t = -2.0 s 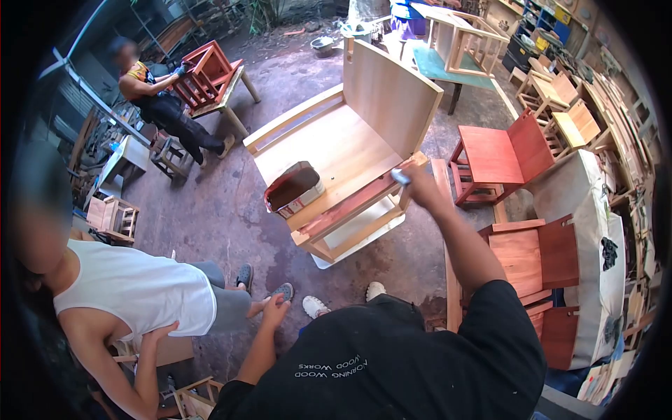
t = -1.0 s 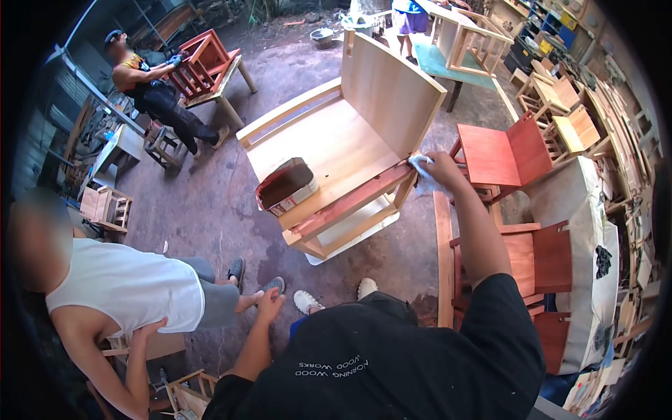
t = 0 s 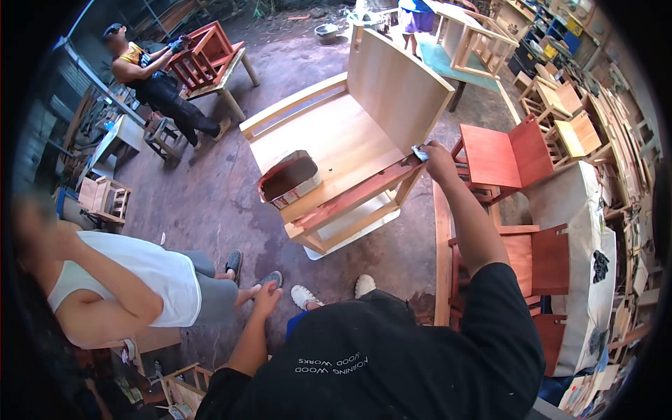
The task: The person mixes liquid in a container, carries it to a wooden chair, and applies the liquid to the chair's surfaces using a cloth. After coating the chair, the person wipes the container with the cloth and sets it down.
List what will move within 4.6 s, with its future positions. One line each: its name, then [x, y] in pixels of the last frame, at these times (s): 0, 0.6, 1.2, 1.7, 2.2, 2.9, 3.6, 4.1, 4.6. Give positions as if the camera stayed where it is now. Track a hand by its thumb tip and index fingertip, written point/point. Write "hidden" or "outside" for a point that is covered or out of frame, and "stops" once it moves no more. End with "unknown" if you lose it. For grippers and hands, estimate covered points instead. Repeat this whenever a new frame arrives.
white stained cloth: [420, 152] [379, 180] [424, 152] [386, 174] [362, 187] [283, 226] [292, 235] [360, 203] [317, 219]
right hand: [425, 157]/[419, 154] [389, 181]/[382, 178] [430, 153]/[424, 150] [393, 177]/[389, 173] [370, 187]/[363, 181] [295, 234]/[290, 230] [301, 236]/[293, 234] [361, 198]/[359, 197] [326, 217]/[325, 216]

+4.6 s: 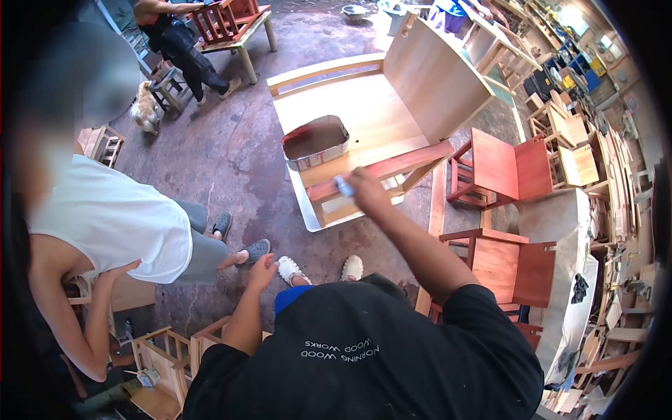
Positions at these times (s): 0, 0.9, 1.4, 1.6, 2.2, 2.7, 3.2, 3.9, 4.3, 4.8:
white stained cloth: [343, 186] [437, 148] [407, 149] [416, 147] [365, 172] [353, 180] [463, 152] [455, 156] [448, 145] [463, 128]
left hand: [277, 265]/[271, 255] [272, 260]/[266, 250] [276, 259]/[270, 250] [274, 264]/[268, 255] [256, 267]/[251, 258] [259, 253]/[258, 243] [274, 239]/[269, 231] [275, 224]/[272, 216] [271, 232]/[266, 225] [282, 239]/[278, 232]
right hand: [354, 185]/[352, 185] [438, 150]/[435, 143] [408, 157]/[406, 152] [412, 159]/[407, 150] [361, 180]/[355, 170] [374, 179]/[374, 175] [480, 153]/[480, 153] [468, 160]/[468, 153] [452, 143]/[449, 141] [462, 146]/[463, 131]

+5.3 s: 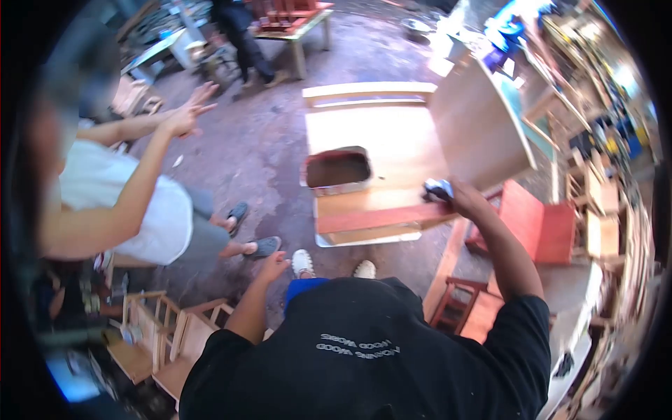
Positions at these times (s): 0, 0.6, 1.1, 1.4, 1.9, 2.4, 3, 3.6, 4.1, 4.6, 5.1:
white stained cloth: [438, 190] [490, 221] [476, 212] [477, 201] [517, 176] [513, 176] [495, 210] [457, 216] [452, 212] stops
left hand: [290, 262]/[283, 253] [283, 263]/[279, 254] [292, 243]/[290, 234] [282, 250]/[280, 242] [282, 244]/[281, 235] [277, 247]/[276, 238] [272, 252]/[271, 243] [273, 265]/[271, 257] [276, 266]/[274, 258] [280, 263]/[275, 254] [284, 261]/[282, 253]
right hand: [453, 186]/[452, 187] [510, 223]/[503, 218] [489, 206]/[488, 204] [474, 197]/[485, 195] [525, 175]/[539, 171] [511, 187]/[523, 184] [507, 216]/[513, 206] [442, 232]/[444, 217] [445, 230]/[449, 213] [450, 216]/[449, 213] [442, 228]/[446, 211]

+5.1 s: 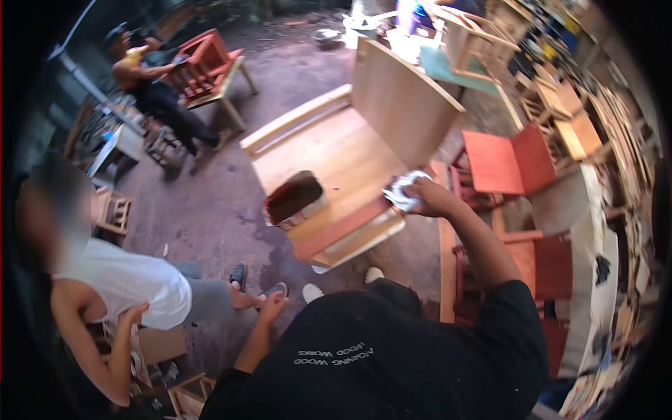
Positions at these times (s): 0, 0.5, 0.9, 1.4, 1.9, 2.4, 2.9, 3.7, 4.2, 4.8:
white stained cloth: [404, 191] [408, 187] [417, 177] [415, 178] [407, 187] [292, 260] [397, 237] [425, 188] [446, 160] [470, 123]
left hand: [288, 300]/[284, 294] [288, 296]/[283, 289] [284, 293]/[280, 286] [278, 295]/[275, 288] [282, 295]/[277, 288] [264, 313]/[259, 305] [259, 323]/[257, 316] [281, 300]/[276, 292] [286, 298]/[281, 288] [281, 301]/[276, 292]
right hand: [407, 209]/[405, 192] [400, 200]/[407, 188] [409, 192]/[415, 185] [415, 190]/[415, 180] [400, 203]/[397, 192] [299, 265]/[298, 257] [406, 235]/[404, 233] [420, 201]/[420, 195] [448, 166]/[447, 164] [467, 137]/[466, 130]

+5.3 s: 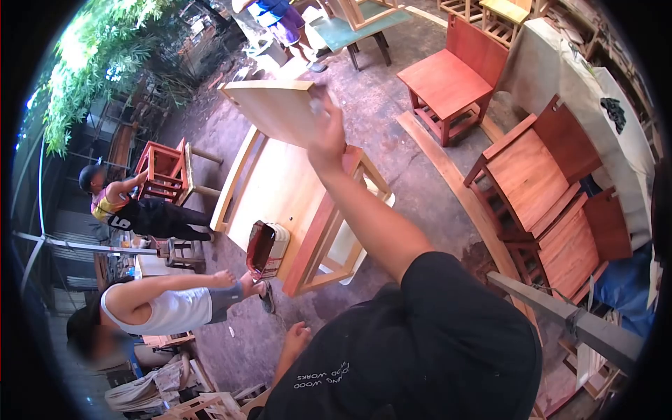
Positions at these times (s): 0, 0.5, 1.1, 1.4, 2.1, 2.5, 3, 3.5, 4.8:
white stained cloth: [318, 102] [338, 127] [325, 105] [319, 113] [327, 132] [317, 120] [322, 132] [336, 166] [341, 162]
right hand: [321, 114]/[321, 109] [350, 120]/[348, 117] [330, 98]/[335, 94] [327, 112]/[326, 101] [337, 130]/[330, 110] [330, 116]/[326, 97] [330, 131]/[328, 114] [336, 160]/[335, 155] [347, 157]/[348, 146]

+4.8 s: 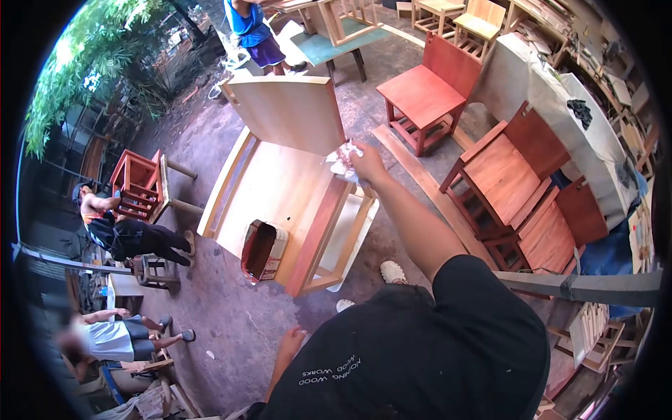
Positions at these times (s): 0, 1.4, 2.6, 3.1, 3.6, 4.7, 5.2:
white stained cloth: [343, 159] [331, 114] [330, 129] [341, 136] [338, 118] [295, 46] [363, 149]
left hand: [302, 332]/[299, 327] [290, 322]/[286, 317] [290, 332]/[289, 328] [292, 334]/[286, 327] [297, 333]/[294, 327] [297, 336]/[294, 330] [306, 348]/[303, 342]
right hand: [350, 153]/[350, 144] [328, 125]/[339, 102] [336, 137]/[346, 115] [340, 146]/[350, 129] [334, 128]/[351, 108] [293, 62]/[305, 38] [355, 159]/[360, 144]

